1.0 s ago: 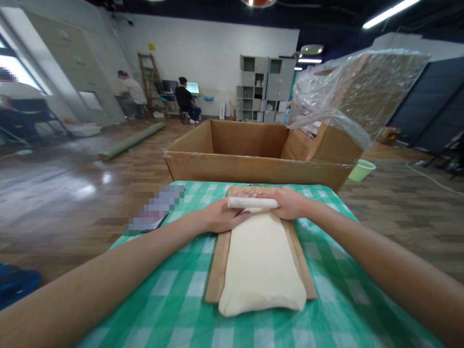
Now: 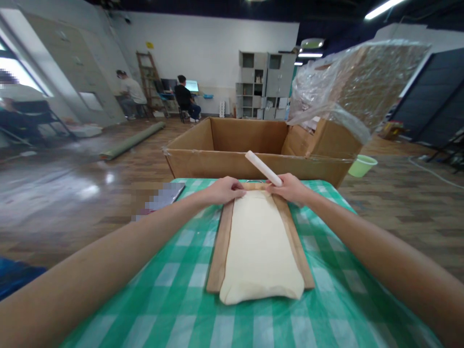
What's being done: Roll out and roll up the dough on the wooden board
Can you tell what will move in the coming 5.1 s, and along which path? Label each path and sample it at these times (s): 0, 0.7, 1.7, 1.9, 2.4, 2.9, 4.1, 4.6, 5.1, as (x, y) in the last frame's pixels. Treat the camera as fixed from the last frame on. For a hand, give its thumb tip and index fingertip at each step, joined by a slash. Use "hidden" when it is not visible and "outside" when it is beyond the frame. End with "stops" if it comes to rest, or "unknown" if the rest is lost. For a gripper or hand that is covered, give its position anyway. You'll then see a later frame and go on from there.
wooden rolling pin: (271, 176) (273, 172) (260, 265) (260, 273) (260, 243) (263, 240) (261, 247) (261, 235) (264, 251)
sheet of pale dough: (260, 240) (261, 225) (258, 225) (258, 226) (258, 221) stops
left hand: (247, 193)/(243, 194) (248, 188)/(247, 183) (257, 284)/(249, 265) (259, 295)/(252, 267) (258, 224)/(247, 221) (257, 227)/(250, 212) (249, 230)/(243, 231) (249, 215)/(245, 213) (257, 240)/(251, 215)
right hand: (268, 191)/(270, 193) (273, 183)/(278, 186) (277, 281)/(265, 248) (277, 299)/(264, 252) (267, 235)/(261, 213) (271, 228)/(272, 217) (276, 228)/(286, 236) unknown

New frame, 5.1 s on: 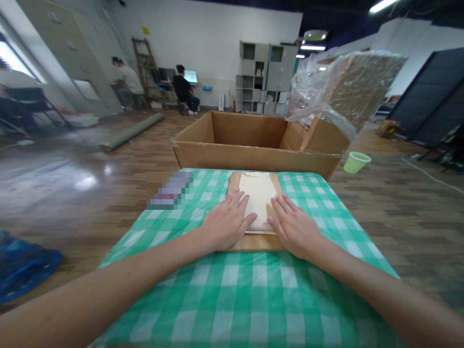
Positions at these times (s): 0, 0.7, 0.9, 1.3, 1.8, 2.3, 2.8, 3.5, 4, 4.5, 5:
wooden rolling pin: (260, 225) (260, 230) (257, 218) (261, 228) (259, 221) (263, 228) (257, 212) (258, 212) (261, 213) (257, 193) (257, 195)
left hand: (255, 215)/(251, 198) (254, 216)/(249, 198) (252, 204)/(249, 196) (255, 220)/(249, 200) (252, 205)/(247, 189) (255, 224)/(250, 201) (252, 197)/(250, 186) (252, 198)/(249, 184) (255, 209)/(250, 192) (252, 175)/(250, 165) (250, 187)/(243, 173)
right hand: (269, 220)/(270, 202) (271, 223)/(269, 206) (267, 208)/(266, 196) (269, 228)/(272, 205) (270, 212)/(267, 197) (273, 232)/(272, 206) (269, 203)/(264, 191) (269, 206)/(266, 194) (270, 212)/(270, 192) (266, 180)/(269, 170) (266, 189)/(268, 176)

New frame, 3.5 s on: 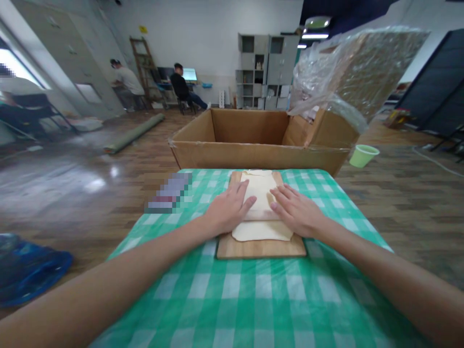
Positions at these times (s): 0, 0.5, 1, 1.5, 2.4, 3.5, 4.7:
wooden rolling pin: (260, 215) (263, 216) (260, 194) (259, 196) (257, 188) (255, 177) (273, 148)
left hand: (254, 200)/(250, 184) (257, 212)/(251, 193) (254, 175)/(251, 164) (251, 187)/(244, 172) (254, 192)/(246, 173) (252, 170)/(251, 171) (253, 182)/(250, 174)
right hand: (273, 208)/(269, 194) (273, 215)/(273, 192) (269, 179)/(272, 168) (268, 189)/(270, 175) (261, 196)/(264, 175) (256, 177)/(259, 166) (266, 161)/(269, 161)

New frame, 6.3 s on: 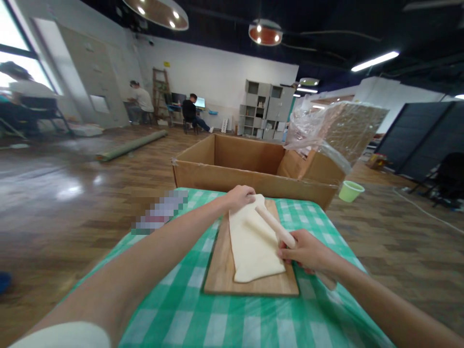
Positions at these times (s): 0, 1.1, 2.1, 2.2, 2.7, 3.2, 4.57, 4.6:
wooden rolling pin: (290, 242) (249, 279) (253, 258) (253, 259) (252, 278) (254, 272) (255, 244) (255, 247)
left hand: (255, 200)/(255, 199) (241, 282)/(238, 279) (251, 247)/(243, 243) (251, 245)/(245, 234) (252, 293)/(251, 251) (254, 273)/(250, 241) (249, 227)/(246, 215) (250, 232)/(247, 218)
right hand: (280, 258)/(283, 256) (250, 286)/(261, 276) (255, 242)/(251, 227) (254, 242)/(252, 227) (252, 293)/(256, 248) (258, 271)/(254, 245) (263, 216)/(259, 217) (263, 222)/(259, 219)

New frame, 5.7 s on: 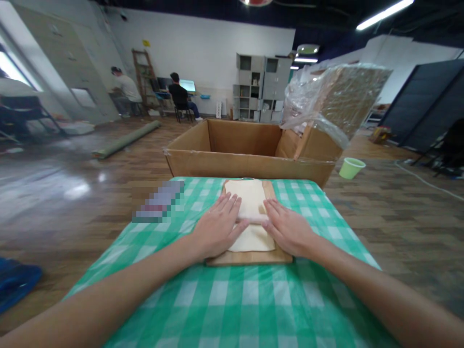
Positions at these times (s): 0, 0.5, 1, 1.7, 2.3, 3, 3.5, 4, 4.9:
wooden rolling pin: (253, 220) (250, 212) (244, 183) (245, 194) (283, 173) (284, 169) (274, 171) (260, 190) (254, 192)
sheet of pale dough: (249, 213) (249, 217) (248, 220) (248, 216) (249, 216) (249, 214) (249, 219) (249, 222) (248, 231)
left hand: (247, 224)/(242, 203) (244, 207)/(238, 191) (240, 162)/(235, 161) (235, 179)/(235, 183) (234, 182)/(231, 184) (251, 172)/(250, 170) (234, 207)/(237, 201) (231, 231)/(238, 224) (252, 212)/(246, 211)
right hand: (263, 224)/(263, 205) (260, 203)/(263, 192) (251, 173)/(257, 177) (260, 197)/(261, 193) (276, 181)/(282, 190) (267, 180)/(269, 175) (270, 201)/(273, 198) (269, 228)/(272, 221) (254, 211)/(261, 211)

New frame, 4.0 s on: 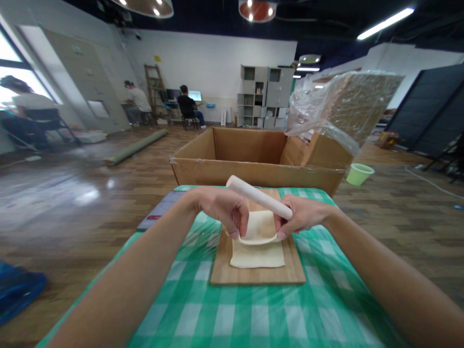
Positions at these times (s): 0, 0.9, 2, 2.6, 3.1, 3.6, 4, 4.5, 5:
wooden rolling pin: (272, 204) (263, 204) (297, 210) (309, 230) (291, 204) stops
sheet of pale dough: (257, 237) (255, 244) (261, 245) (256, 245) (256, 226) (256, 227) (255, 228) stops
left hand: (239, 248)/(246, 239) (260, 224)/(253, 222) (270, 238)/(265, 216) (259, 221)/(250, 221) (253, 197)/(252, 204) (250, 198)/(246, 208) (249, 196)/(249, 205) (248, 194)/(254, 204) (251, 199)/(251, 209)
right hand: (280, 243)/(282, 235) (262, 223)/(269, 223) (295, 207)/(299, 218) (294, 209)/(302, 217) (255, 197)/(258, 203) (254, 198)/(259, 206) (253, 194)/(255, 204) (251, 195)/(252, 207) (251, 197)/(256, 213)

